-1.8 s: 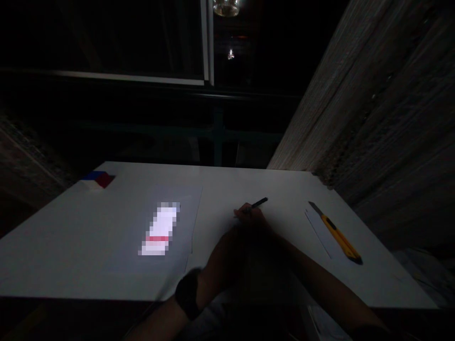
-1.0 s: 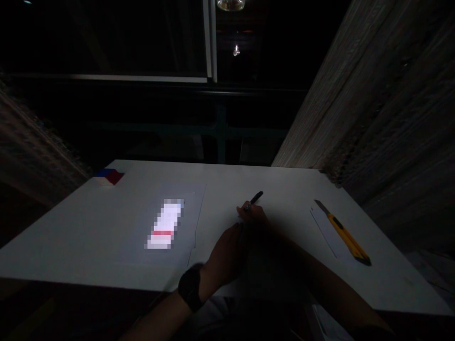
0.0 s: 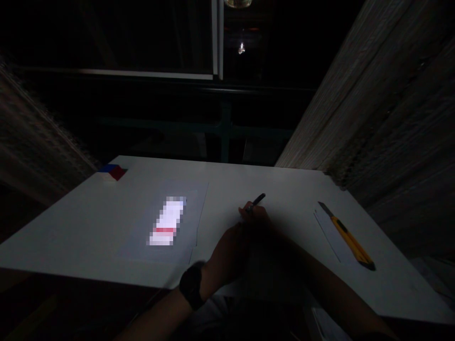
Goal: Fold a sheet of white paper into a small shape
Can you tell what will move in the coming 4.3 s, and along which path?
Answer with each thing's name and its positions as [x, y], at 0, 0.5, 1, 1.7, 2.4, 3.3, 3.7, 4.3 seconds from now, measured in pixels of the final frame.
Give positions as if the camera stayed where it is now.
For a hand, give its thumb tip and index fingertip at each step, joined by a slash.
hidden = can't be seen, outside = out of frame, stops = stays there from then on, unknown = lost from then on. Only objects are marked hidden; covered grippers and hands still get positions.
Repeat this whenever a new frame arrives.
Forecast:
black pen: [255, 202] [261, 201] [259, 201] [258, 202] [278, 205] [350, 252] [354, 254] [353, 254]
left hand: [247, 247]/[258, 234] [248, 248]/[257, 232] [248, 248]/[257, 233] [247, 248]/[257, 234] [245, 251]/[253, 233] [240, 224]/[235, 232] stops
right hand: [240, 209]/[244, 215] [245, 208]/[249, 214] [244, 209]/[248, 214] [244, 209]/[248, 215] [265, 204]/[260, 197] [340, 243]/[340, 232] stops

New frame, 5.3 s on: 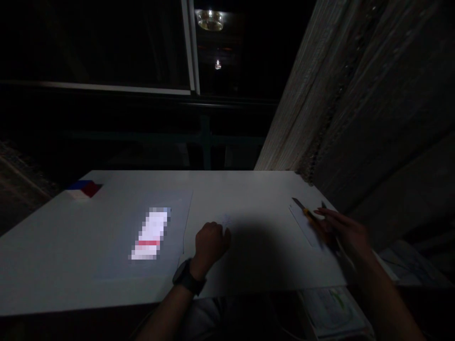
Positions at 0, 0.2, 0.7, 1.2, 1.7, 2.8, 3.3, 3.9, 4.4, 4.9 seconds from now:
small folded paper with pen marks: [225, 222] [226, 221] [225, 222] [236, 203] [244, 189] [249, 181] stops
left hand: [227, 231]/[221, 237] [227, 231]/[221, 238] [225, 232]/[221, 238] [220, 252]/[221, 252] [219, 257]/[223, 260] [221, 260]/[225, 261] [212, 255]/[215, 256] [162, 246]/[141, 242] [166, 238]/[156, 226] [167, 231]/[150, 225]

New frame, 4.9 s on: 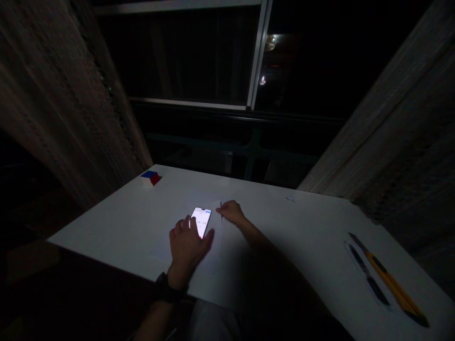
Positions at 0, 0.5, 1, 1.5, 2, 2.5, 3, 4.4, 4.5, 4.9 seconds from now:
white paper sheet: [203, 230] [203, 228] [234, 224] [280, 237] [299, 239] [303, 245] [306, 251] [305, 251] [305, 252] [303, 246]
left hand: [209, 229]/[196, 219] [203, 229]/[192, 225] [203, 230]/[191, 224] [254, 216]/[243, 207] [260, 212]/[256, 216] [258, 213]/[255, 216] [259, 215]/[253, 218] [261, 215]/[256, 220] [261, 215]/[256, 219] [253, 203]/[253, 207]
right hand: [217, 210]/[219, 213] [219, 208]/[221, 214] [253, 205]/[257, 212] [292, 219]/[293, 224] [296, 237]/[293, 240] [301, 233]/[296, 235] [306, 238]/[298, 232] [303, 243]/[292, 233] [304, 243]/[293, 233] [303, 235]/[295, 230]

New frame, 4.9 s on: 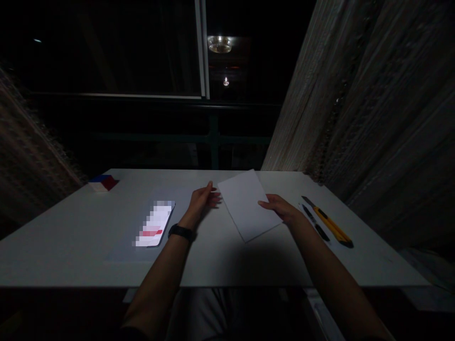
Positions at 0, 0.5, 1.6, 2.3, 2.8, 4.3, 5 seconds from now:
white paper sheet: [249, 205] [239, 198] [246, 195] [236, 191] [234, 205] [255, 216] [255, 219]
left hand: [214, 185]/[217, 191] [226, 197]/[220, 202] [206, 178]/[224, 188] [219, 187]/[227, 187] [225, 192]/[232, 189] [228, 204]/[231, 206] [227, 213]/[232, 214]
right hand: [261, 205]/[256, 204] [253, 200]/[248, 199] [260, 197]/[260, 199] [245, 204]/[242, 193] [242, 197]/[254, 176] [261, 209]/[255, 209] [264, 216]/[253, 209]

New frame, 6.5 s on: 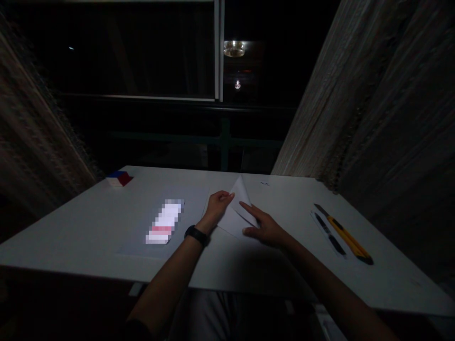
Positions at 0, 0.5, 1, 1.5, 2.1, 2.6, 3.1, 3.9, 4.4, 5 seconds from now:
white paper sheet: [240, 212] [243, 210] [247, 212] [250, 210] [249, 210] [240, 198] stops
left hand: [236, 195]/[231, 199] [237, 196]/[237, 190] [240, 200]/[245, 190] [243, 199]/[245, 191] [243, 199]/[244, 192] [233, 193]/[234, 185] stops
right hand: [246, 230]/[242, 202] [240, 193]/[242, 187] [250, 191]/[250, 188] [250, 191]/[254, 185] [251, 187]/[254, 181] [238, 173]/[240, 172] [235, 176]/[237, 178] [233, 171]/[238, 174] [236, 168]/[237, 173] [235, 168]/[238, 169]

